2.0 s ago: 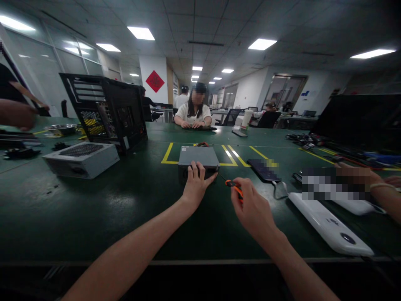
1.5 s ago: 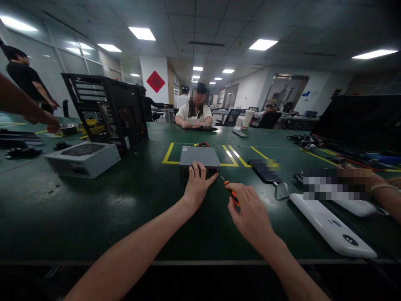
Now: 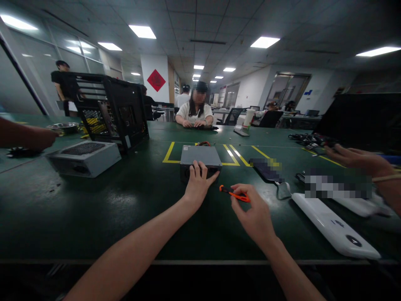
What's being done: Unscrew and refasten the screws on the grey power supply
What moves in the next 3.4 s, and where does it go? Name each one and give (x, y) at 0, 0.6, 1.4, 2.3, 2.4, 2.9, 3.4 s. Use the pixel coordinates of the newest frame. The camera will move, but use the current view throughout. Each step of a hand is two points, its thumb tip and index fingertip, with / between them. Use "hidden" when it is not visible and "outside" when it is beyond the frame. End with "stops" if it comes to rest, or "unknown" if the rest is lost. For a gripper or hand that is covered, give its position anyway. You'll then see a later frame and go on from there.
orange and black screwdriver: (231, 193) (237, 192) (241, 187) (229, 186) (229, 186) (234, 184) (231, 163)
left hand: (206, 178)/(219, 171) (205, 179)/(219, 170) (206, 181)/(217, 172) (206, 187)/(212, 172) (206, 187)/(210, 172) (206, 186)/(210, 173) (207, 195)/(214, 175)
right hand: (234, 195)/(235, 192) (243, 197)/(241, 194) (245, 193)/(241, 187) (233, 195)/(228, 188) (233, 194)/(228, 187) (240, 193)/(238, 187) (233, 162)/(237, 163)

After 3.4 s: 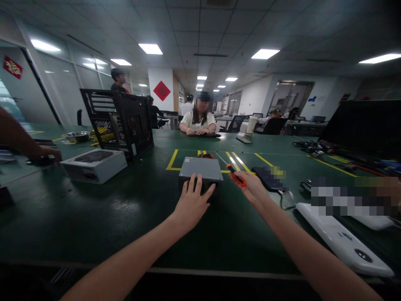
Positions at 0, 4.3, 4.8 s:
grey power supply: (200, 171) (116, 206) (131, 216)
orange and black screwdriver: (232, 171) (154, 168) (174, 180)
right hand: (234, 171)/(237, 172) (144, 189)/(154, 174) (166, 193)/(170, 189)

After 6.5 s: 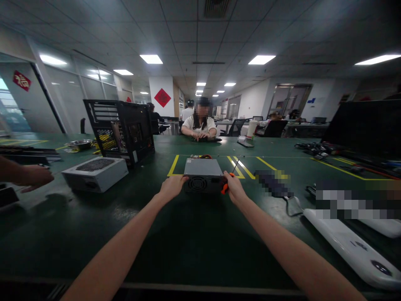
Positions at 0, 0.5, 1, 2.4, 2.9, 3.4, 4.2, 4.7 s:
orange and black screwdriver: (230, 177) (236, 179) (235, 180) (225, 177) (207, 193) (200, 201) stops
left hand: (187, 177)/(185, 181) (190, 180)/(191, 182) (199, 183)/(205, 186) (200, 204)/(200, 204) (185, 175)/(184, 174) (186, 178)/(185, 172) (186, 182)/(188, 175) (186, 180)/(186, 179)
right hand: (224, 171)/(224, 175) (232, 172)/(230, 174) (230, 174)/(232, 176) (221, 180)/(220, 182) (207, 198)/(204, 199) (200, 206)/(197, 209) (201, 204)/(199, 207) (200, 202)/(202, 208)

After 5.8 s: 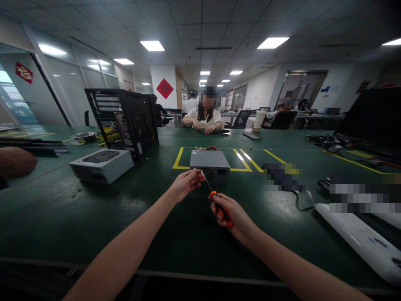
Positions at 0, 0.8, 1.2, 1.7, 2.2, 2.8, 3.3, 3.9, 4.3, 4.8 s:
orange and black screwdriver: (215, 196) (226, 197) (226, 196) (240, 185) (233, 186) (222, 199) (233, 182) (228, 190) (229, 190) (225, 186)
left hand: (197, 171)/(201, 172) (196, 173)/(199, 172) (196, 172)/(199, 172) (203, 179)/(204, 175) (210, 185)/(218, 177) (213, 185)/(217, 178) (217, 184)/(218, 179) (215, 184)/(217, 178) stops
right hand: (212, 196)/(211, 199) (225, 195)/(225, 197) (226, 193)/(223, 195) (234, 186)/(241, 181) (232, 186)/(231, 181) (221, 200)/(217, 200) (232, 187)/(232, 182) (227, 199)/(222, 197) (227, 197)/(225, 192) (226, 200)/(224, 198)

